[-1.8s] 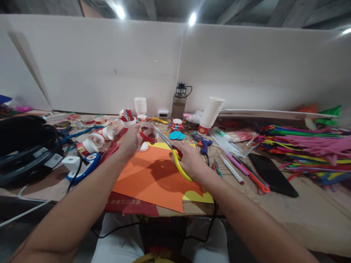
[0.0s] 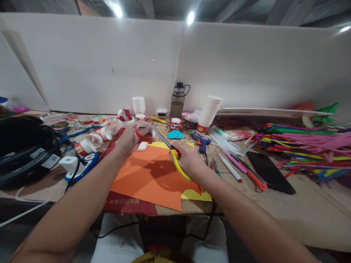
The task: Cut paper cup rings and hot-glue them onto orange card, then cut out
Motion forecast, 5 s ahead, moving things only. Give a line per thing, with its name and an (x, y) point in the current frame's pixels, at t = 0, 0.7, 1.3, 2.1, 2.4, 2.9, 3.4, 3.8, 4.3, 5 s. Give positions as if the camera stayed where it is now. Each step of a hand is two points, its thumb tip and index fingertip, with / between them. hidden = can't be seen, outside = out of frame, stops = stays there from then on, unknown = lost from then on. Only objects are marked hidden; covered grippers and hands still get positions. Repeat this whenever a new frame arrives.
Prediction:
scissors with yellow and red handles: (171, 149) (171, 150) (171, 149) (176, 151) (178, 145) (189, 138) (193, 135) (189, 149) (189, 152) (194, 160)
red and white paper cup ring: (144, 133) (146, 135) (146, 135) (146, 134) (146, 136) (153, 139) (152, 143) (151, 136) (151, 146) (159, 150)
thin paper cup trimming: hidden hidden hidden hidden hidden (174, 149) (179, 171) (179, 171) (179, 171) outside
left hand: (153, 128)/(152, 130) (155, 131)/(153, 135) (156, 133)/(154, 134) (154, 132)/(152, 135) (155, 132)/(151, 131) (151, 135)/(150, 134) (156, 139)/(152, 138) (152, 132)/(148, 132) (158, 139)/(154, 138) (163, 146)/(162, 143)
right hand: (172, 153)/(170, 150) (172, 153)/(170, 151) (172, 153)/(170, 147) (173, 151)/(171, 150) (171, 150)/(173, 151) (181, 138)/(180, 138) (185, 132)/(185, 138) (185, 153)/(188, 149) (194, 157)/(189, 155) (167, 236)/(161, 224)

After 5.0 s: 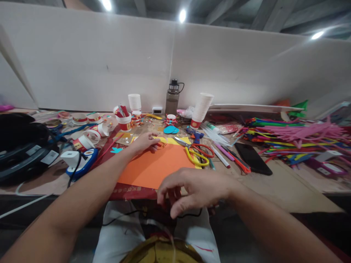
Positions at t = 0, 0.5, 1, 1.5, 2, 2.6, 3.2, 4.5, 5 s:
scissors with yellow and red handles: (191, 148) (191, 148) (191, 148) (188, 150) (191, 152) (204, 146) (223, 157) (226, 155) (226, 155)
red and white paper cup ring: (157, 144) (161, 145) (165, 145) (164, 146) (164, 145) (164, 144) (159, 142) (177, 152) (180, 155)
left hand: (161, 140)/(160, 137) (162, 142)/(161, 138) (166, 151)/(166, 137) (166, 151)/(165, 140) (166, 151)/(164, 141) (165, 150)/(163, 141) (160, 146)/(157, 138) (171, 153)/(176, 146) (184, 159)/(180, 147)
right hand: (170, 208)/(164, 201) (178, 132)/(178, 133) (186, 133)/(186, 135) (187, 154)/(188, 149) (194, 152)/(192, 148) (207, 149)/(208, 142) (224, 162)/(230, 159) (183, 145)/(185, 151) (186, 140)/(186, 146)

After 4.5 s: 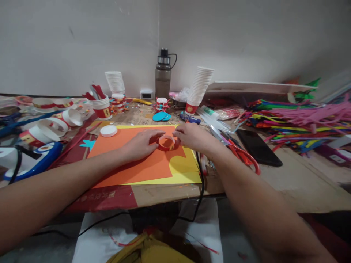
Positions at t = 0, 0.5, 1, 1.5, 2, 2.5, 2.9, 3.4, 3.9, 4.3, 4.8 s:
red and white paper cup ring: (167, 142) (171, 145) (171, 148) (173, 148) (174, 147) (174, 147) (179, 145) (177, 147) (176, 147) stops
left hand: (159, 144)/(165, 135) (175, 150)/(171, 136) (174, 153)/(172, 136) (174, 152)/(173, 137) (176, 152)/(174, 137) (170, 141)/(170, 136) (173, 157)/(181, 149) (171, 150)/(175, 145) (172, 153)/(177, 148) (172, 147)/(173, 135) (174, 149)/(176, 132)
right hand: (174, 133)/(177, 141) (178, 127)/(178, 134) (179, 118)/(176, 123) (190, 107)/(188, 114) (187, 109)/(185, 116) (187, 111)/(185, 117) (188, 111)/(185, 118) (198, 107)/(197, 113) (195, 124)/(198, 127) (186, 127)/(196, 122) (188, 127)/(195, 120)

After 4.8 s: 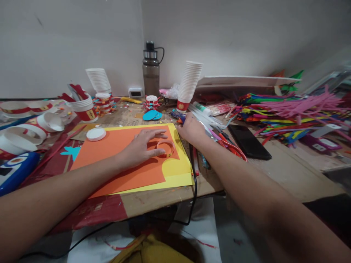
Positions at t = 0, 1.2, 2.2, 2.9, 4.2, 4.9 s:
blue hot glue gun: (182, 117) (184, 115) hidden (198, 96) (195, 97) (194, 98)

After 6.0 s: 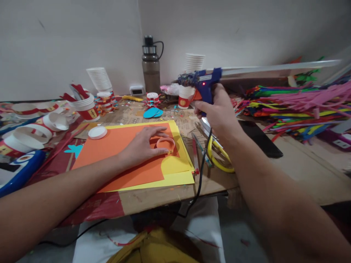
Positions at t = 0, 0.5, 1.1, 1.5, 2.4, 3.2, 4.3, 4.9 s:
blue hot glue gun: (204, 82) (206, 104) (186, 128) (184, 131) (182, 132) stops
right hand: (194, 102)/(200, 90) (207, 122)/(200, 104) (191, 140)/(182, 127) (186, 141)/(181, 132) (187, 142)/(184, 137) (184, 143)/(180, 137) (184, 144)/(182, 139) (186, 144)/(185, 140)

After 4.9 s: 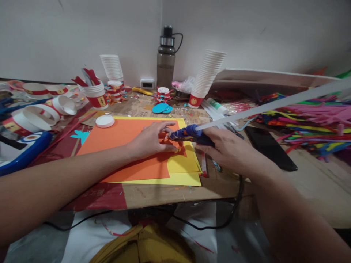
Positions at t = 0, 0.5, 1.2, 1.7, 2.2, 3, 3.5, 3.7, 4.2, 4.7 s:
blue hot glue gun: (194, 132) (196, 132) (190, 133) (192, 132) (193, 133) (193, 135) (190, 134) (193, 136) (192, 136) (187, 137)
right hand: (197, 144)/(196, 140) (199, 143)/(200, 140) (192, 143)/(186, 132) (195, 143)/(193, 138) (200, 144)/(197, 142) (204, 145)/(196, 143) (198, 144)/(191, 141) (203, 145)/(196, 145) (201, 146)/(193, 142) (192, 148)/(192, 146)

